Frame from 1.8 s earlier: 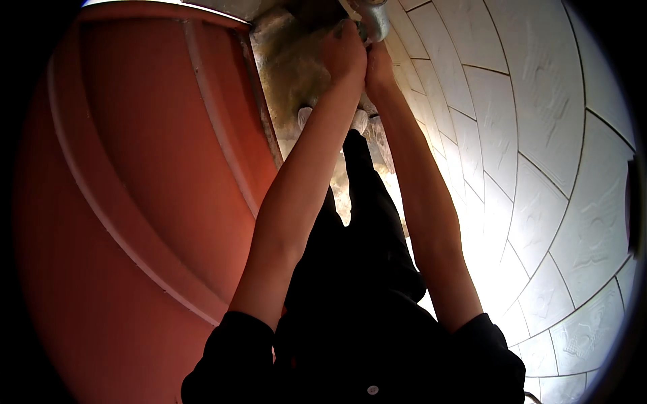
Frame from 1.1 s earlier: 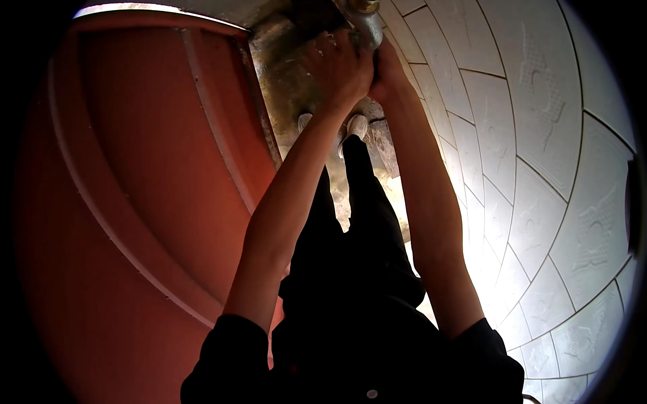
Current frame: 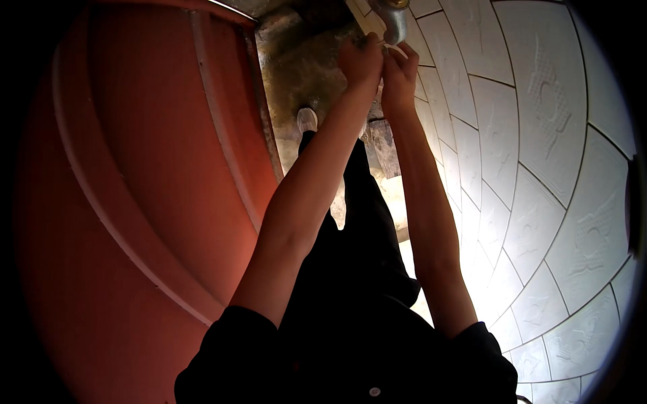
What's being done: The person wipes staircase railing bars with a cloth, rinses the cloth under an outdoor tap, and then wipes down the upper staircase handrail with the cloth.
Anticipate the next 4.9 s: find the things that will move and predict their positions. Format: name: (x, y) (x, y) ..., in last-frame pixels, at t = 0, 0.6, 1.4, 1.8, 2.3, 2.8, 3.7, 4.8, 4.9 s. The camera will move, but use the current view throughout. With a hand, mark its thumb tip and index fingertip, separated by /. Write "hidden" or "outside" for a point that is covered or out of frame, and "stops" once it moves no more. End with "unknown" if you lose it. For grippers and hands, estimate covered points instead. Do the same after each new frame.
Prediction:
grey-green patterned cloth: (385, 48) (386, 60) (368, 53) (378, 48) (430, 79) (433, 113) (425, 110) (286, 165) (264, 163)
left hand: (375, 28)/(367, 34) (378, 31)/(369, 28) (322, 49)/(331, 50) (330, 29)/(329, 28) outside outside (304, 223)/(282, 206) (333, 327)/(332, 323) (346, 326)/(346, 322)
right hand: (392, 50)/(381, 44) (387, 23)/(365, 23) (375, 28)/(371, 28) (394, 22)/(388, 25) (450, 66)/(438, 62) (451, 101)/(443, 97) (429, 89)/(414, 90) (281, 168)/(280, 173) (263, 166)/(260, 172)

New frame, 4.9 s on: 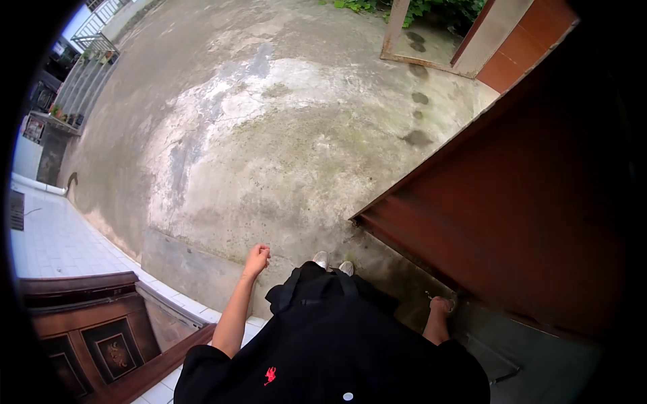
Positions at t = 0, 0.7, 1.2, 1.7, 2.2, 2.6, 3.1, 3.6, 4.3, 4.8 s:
grey-green patterned cloth: (448, 301) hidden hidden (197, 88) hidden hidden hidden hidden (81, 76) (75, 81)
left hand: (268, 247)/(269, 247) (213, 269)/(216, 269) (160, 215)/(163, 215) (134, 165)/(137, 165) (106, 135)/(108, 136) (100, 116)/(102, 117) (92, 113)/(93, 113) (88, 97)/(89, 97) (77, 83)/(78, 84) (75, 80)/(75, 81)
right hand: (446, 297)/(444, 292) (377, 269)/(392, 272) (262, 168)/(274, 167) (191, 90)/(200, 89) (152, 75)/(158, 73) (138, 73)/(143, 71) (120, 69)/(124, 67) (111, 67)/(114, 66) (80, 76)/(81, 77) (76, 78)/(76, 80)

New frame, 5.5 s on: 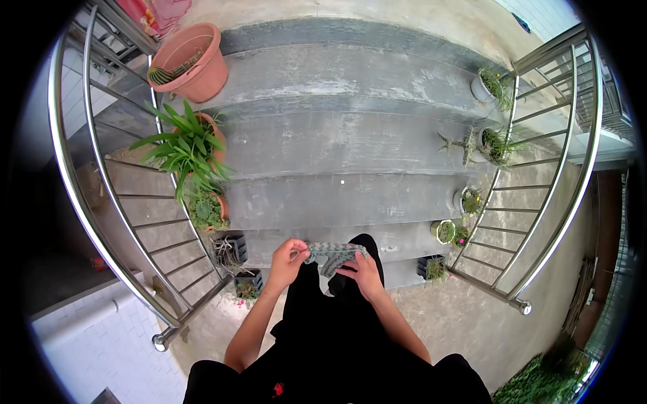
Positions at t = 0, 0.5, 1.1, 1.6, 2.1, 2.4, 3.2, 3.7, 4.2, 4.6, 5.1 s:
grey-green patterned cloth: (333, 256) (425, 84) outside hidden hidden hidden hidden hidden hidden (596, 73) (599, 84)
left hand: (310, 265)/(307, 257) (402, 103)/(402, 81) outside unknown
right hand: (362, 261)/(349, 257) (454, 102)/(445, 101) outside unknown

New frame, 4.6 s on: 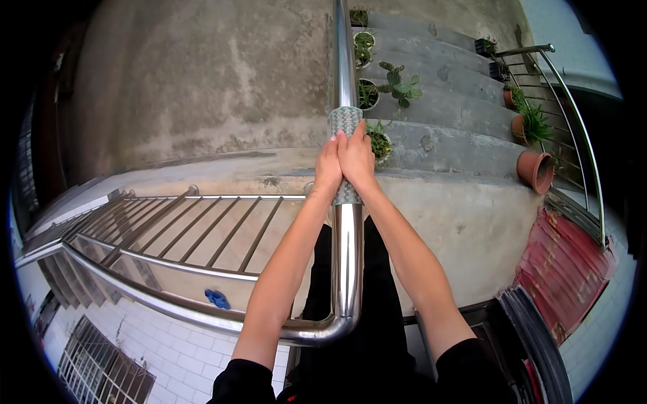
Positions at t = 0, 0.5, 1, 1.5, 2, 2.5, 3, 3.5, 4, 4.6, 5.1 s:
grey-green patterned cloth: (346, 141) (347, 120) (346, 220) (337, 299) (315, 330) (307, 321) (288, 335) (293, 317) (310, 318) (275, 318) (193, 302)
left hand: (329, 133)/(344, 137) (330, 117)/(342, 123) (344, 224)/(335, 218) (336, 327)/(323, 313) (326, 336)/(318, 321) (325, 324)/(326, 315) (269, 334)/(268, 328) (286, 313)/(285, 309) (317, 319)/(313, 314) (267, 320)/(269, 314) (193, 304)/(187, 300)
right hand: (340, 127)/(366, 117) (337, 112)/(364, 99) (348, 227)/(366, 209) (343, 312)/(343, 296) (342, 343)/(342, 334) (355, 325)/(335, 316) (307, 344)/(297, 333) (309, 324)/(295, 318) (333, 324)/(322, 320) (286, 321)/(279, 314) (206, 305)/(196, 298)

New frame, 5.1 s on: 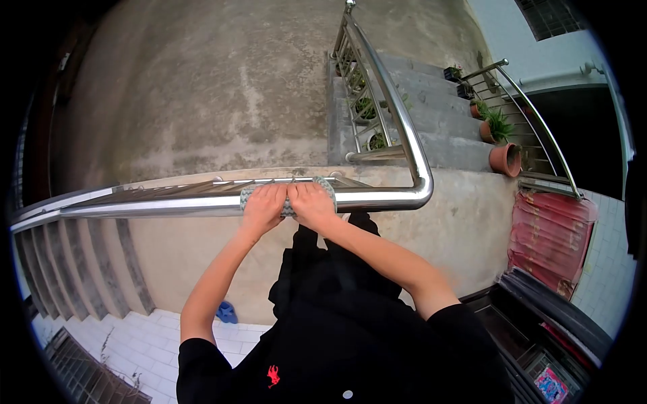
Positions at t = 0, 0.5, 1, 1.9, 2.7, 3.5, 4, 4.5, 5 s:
grey-green patterned cloth: (288, 198) (342, 199) (393, 196) (274, 200) (313, 198) (381, 197) (246, 200) (205, 203) (316, 200)
left hand: (283, 206)/(287, 190) (338, 211)/(344, 184) (393, 206)/(398, 186) (268, 203)/(271, 191) (310, 201)/(316, 185) (374, 199)/(380, 186) (239, 210)/(241, 189) (211, 212)/(206, 189) (314, 202)/(317, 184)
right hand: (298, 205)/(297, 189) (355, 200)/(353, 185) (405, 205)/(403, 185) (285, 210)/(280, 187) (324, 200)/(324, 188) (383, 207)/(385, 183) (255, 209)/(252, 189) (220, 205)/(215, 191) (327, 204)/(326, 187)

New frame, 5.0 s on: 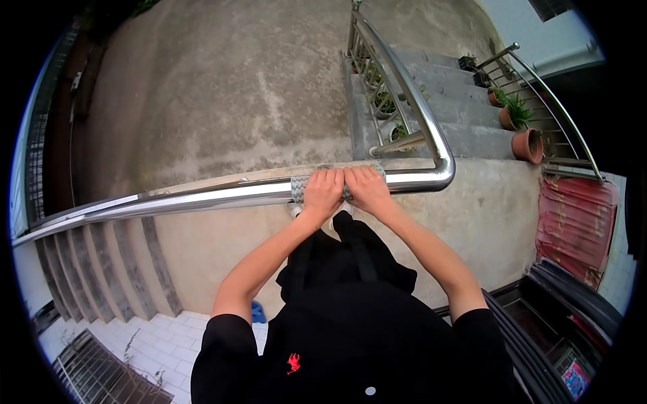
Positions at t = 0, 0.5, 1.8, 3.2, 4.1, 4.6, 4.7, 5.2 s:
grey-green patterned cloth: (339, 186) (360, 183) (268, 190) (179, 202) (298, 188) (181, 202) (164, 204) (163, 204)
left hand: (337, 189)/(338, 170) (353, 179)/(355, 162) (267, 191)/(265, 173) (182, 210)/(176, 189) (292, 193)/(294, 178) (180, 210)/(175, 192) (163, 213)/(158, 195) (166, 211)/(159, 193)
right hand: (349, 189)/(347, 172) (362, 190)/(361, 167) (279, 194)/(273, 179) (190, 206)/(183, 192) (303, 195)/(298, 175) (190, 206)/(184, 192) (174, 207)/(168, 194) (174, 208)/(168, 196)

